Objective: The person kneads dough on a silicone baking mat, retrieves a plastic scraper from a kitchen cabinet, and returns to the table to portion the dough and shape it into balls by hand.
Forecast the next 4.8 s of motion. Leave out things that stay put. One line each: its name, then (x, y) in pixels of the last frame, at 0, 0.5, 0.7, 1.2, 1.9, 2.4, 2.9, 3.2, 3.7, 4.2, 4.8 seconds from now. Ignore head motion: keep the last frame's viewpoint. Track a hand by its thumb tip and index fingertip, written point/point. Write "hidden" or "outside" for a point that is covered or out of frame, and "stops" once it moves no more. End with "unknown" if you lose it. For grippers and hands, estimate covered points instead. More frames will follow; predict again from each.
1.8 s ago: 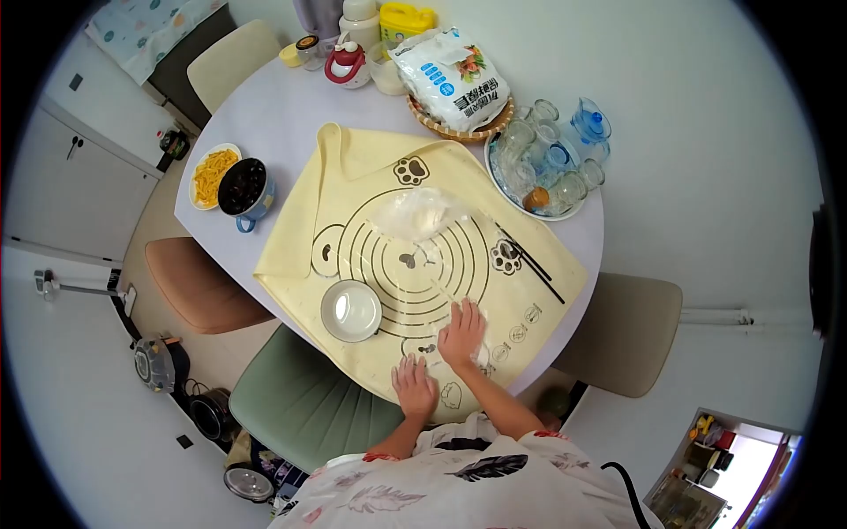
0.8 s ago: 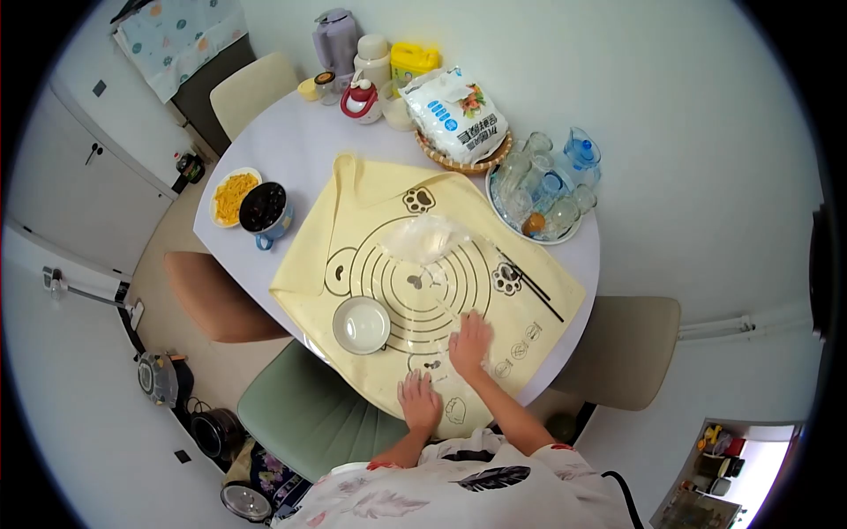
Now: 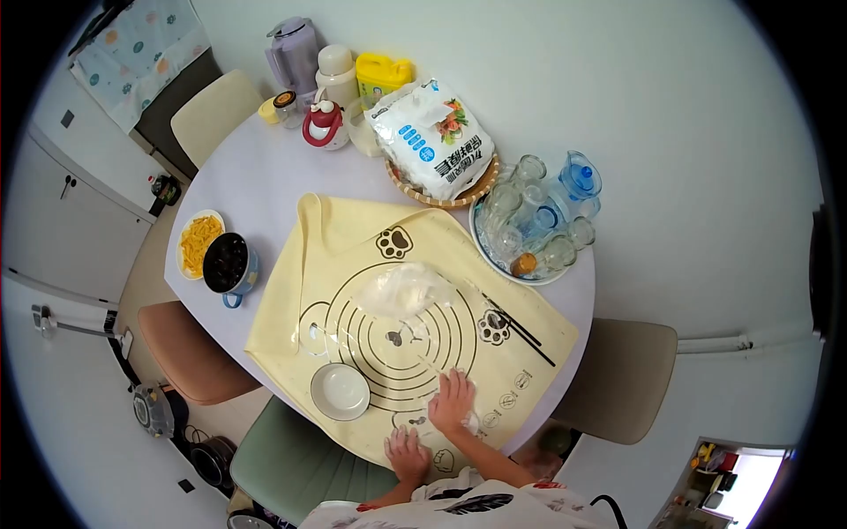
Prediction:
lump of white dough: (458, 413) (460, 417) (451, 423) (451, 423) (451, 423) (451, 423) (451, 423) (451, 423) (455, 436) (400, 430) (402, 429)
left hand: (420, 446)/(412, 430) (418, 447)/(411, 430) (419, 446)/(411, 430) (413, 449)/(410, 436) outside (359, 523)/(361, 517) (339, 498)/(347, 493) (354, 498)/(361, 489) (400, 417)/(407, 412) (344, 335)/(349, 332) (295, 348)/(303, 351)
right hand: (437, 397)/(444, 375) (437, 395)/(443, 378) (455, 386)/(458, 374) (471, 419)/(474, 413) outside outside/(382, 528) outside/(372, 528) (402, 513)/(407, 510) (452, 418)/(471, 415) (393, 430)/(406, 430) (366, 393)/(352, 387)

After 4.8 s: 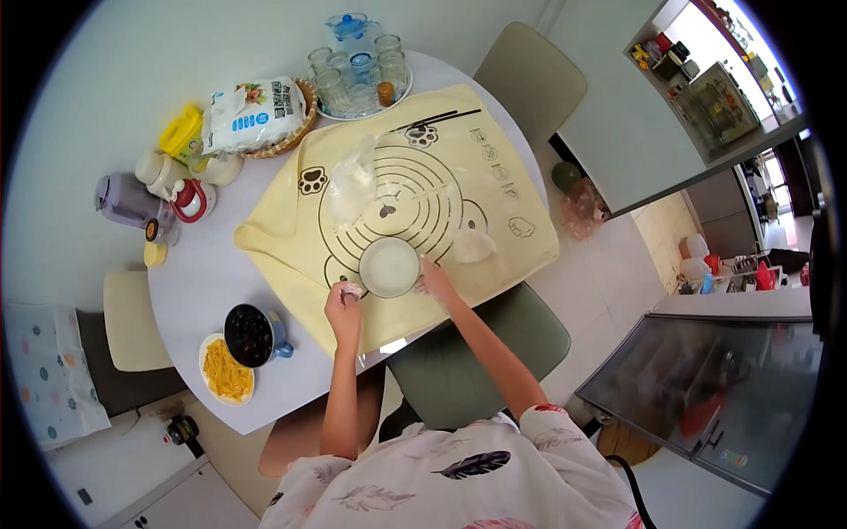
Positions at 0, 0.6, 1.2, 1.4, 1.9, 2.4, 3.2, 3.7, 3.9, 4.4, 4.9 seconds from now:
lump of white dough: (472, 246) (472, 246) (472, 246) (472, 246) (472, 246) (475, 238) (470, 247) (502, 249) (514, 237) (501, 237) (518, 219)
white bowl: (390, 267) (382, 274) (371, 274) (342, 271) (319, 266) stops
left hand: (348, 293)/(354, 287) (359, 292)/(363, 287) (359, 321)/(341, 319) (358, 322)/(345, 323) (394, 301)/(390, 288) (436, 256)/(434, 236) stops
right hand: (421, 255)/(412, 272) (392, 265)/(410, 254) (396, 264)/(389, 256) (364, 260)/(356, 253) (365, 243)/(368, 238) (456, 226)/(465, 201) (484, 254)/(501, 241) (487, 258)/(498, 246) (507, 224)/(517, 220) (478, 214)/(493, 192) (506, 204)/(525, 193)

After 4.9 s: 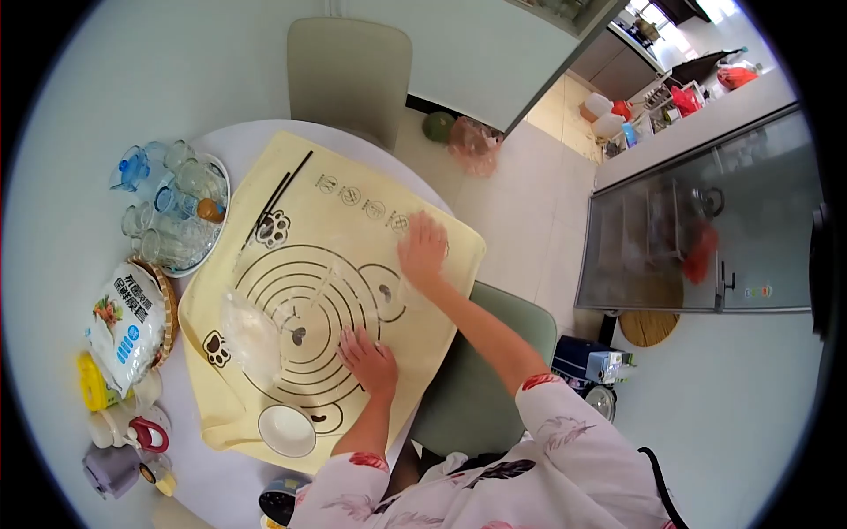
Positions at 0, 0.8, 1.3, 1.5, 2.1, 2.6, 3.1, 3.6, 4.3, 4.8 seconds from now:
lump of white dough: (425, 247) (416, 275) (413, 251) (413, 290) (416, 285) (416, 257) (408, 234) (390, 272) (404, 266) (400, 296)
right hand: (401, 241)/(414, 217) (411, 276)/(407, 257) (414, 267)/(415, 251) (419, 313)/(412, 306) (378, 271)/(388, 247) (402, 244)/(413, 227) (389, 232)/(403, 215) (371, 236)/(370, 219) (415, 285)/(410, 272) (411, 296)/(411, 279)

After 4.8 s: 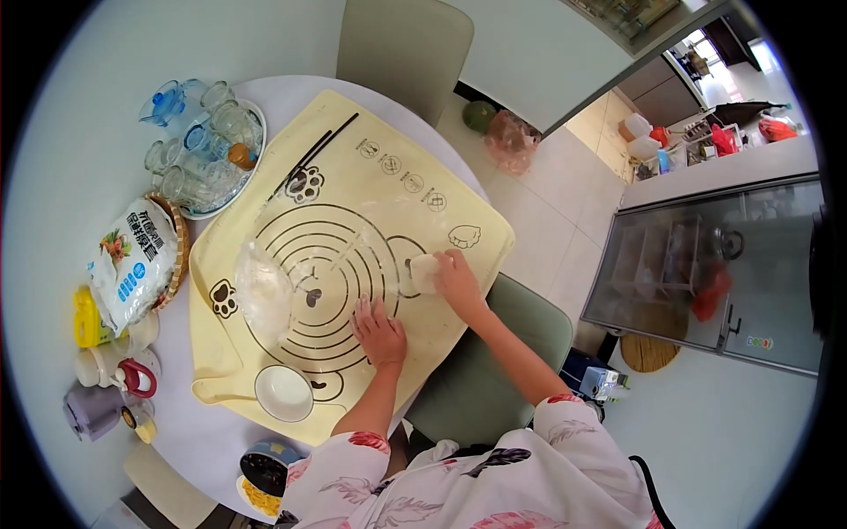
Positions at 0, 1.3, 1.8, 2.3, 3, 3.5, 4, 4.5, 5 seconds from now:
lump of white dough: (425, 274) (404, 246) (412, 276) (452, 279) (450, 248) (462, 241) (452, 267) (445, 261) (459, 212)
right hand: (436, 275)/(439, 258) (383, 230)/(388, 209) (408, 275)/(403, 257) (456, 298)/(461, 291) (429, 249)/(445, 227) (451, 236)/(472, 215) (426, 231)/(440, 210) (403, 233)/(420, 205) (447, 208)/(456, 189)

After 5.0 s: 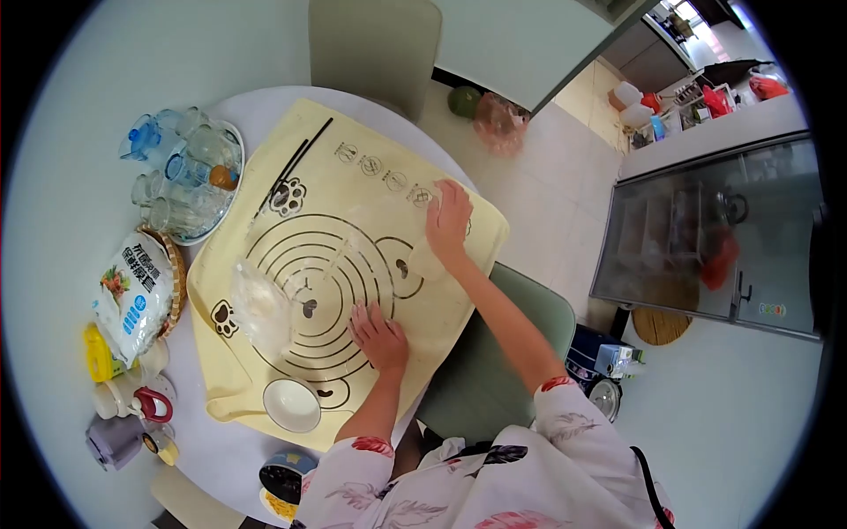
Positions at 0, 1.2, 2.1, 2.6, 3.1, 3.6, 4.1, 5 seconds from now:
lump of white dough: (443, 206) (429, 241) (433, 252) (426, 243) (448, 240) (412, 254) (404, 240) (409, 269)
right hand: (430, 203)/(437, 183) (431, 257)/(437, 241) (407, 237)/(418, 213) (402, 264)/(402, 234) (420, 231)/(433, 200) (378, 261)/(369, 237) (381, 250)/(367, 230) (424, 259)/(413, 247)

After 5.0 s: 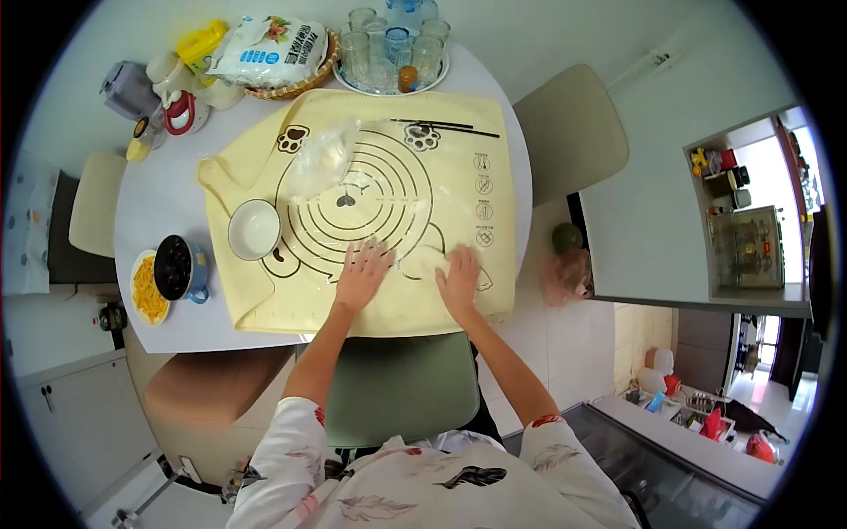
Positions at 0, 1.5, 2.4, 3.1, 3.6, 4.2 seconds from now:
lump of white dough: (427, 263) (481, 233) (463, 274) (460, 193) (466, 250) (447, 223)
left hand: (380, 271)/(385, 250) (473, 255)/(455, 237) (435, 260)/(448, 255) (502, 269)/(483, 245) (437, 294)/(425, 277) (451, 283)/(435, 264)
right hand: (442, 270)/(447, 255) (493, 215)/(473, 212) (475, 245)/(464, 232) (453, 200)/(452, 182) (442, 249)/(437, 223) (447, 203)/(446, 191)

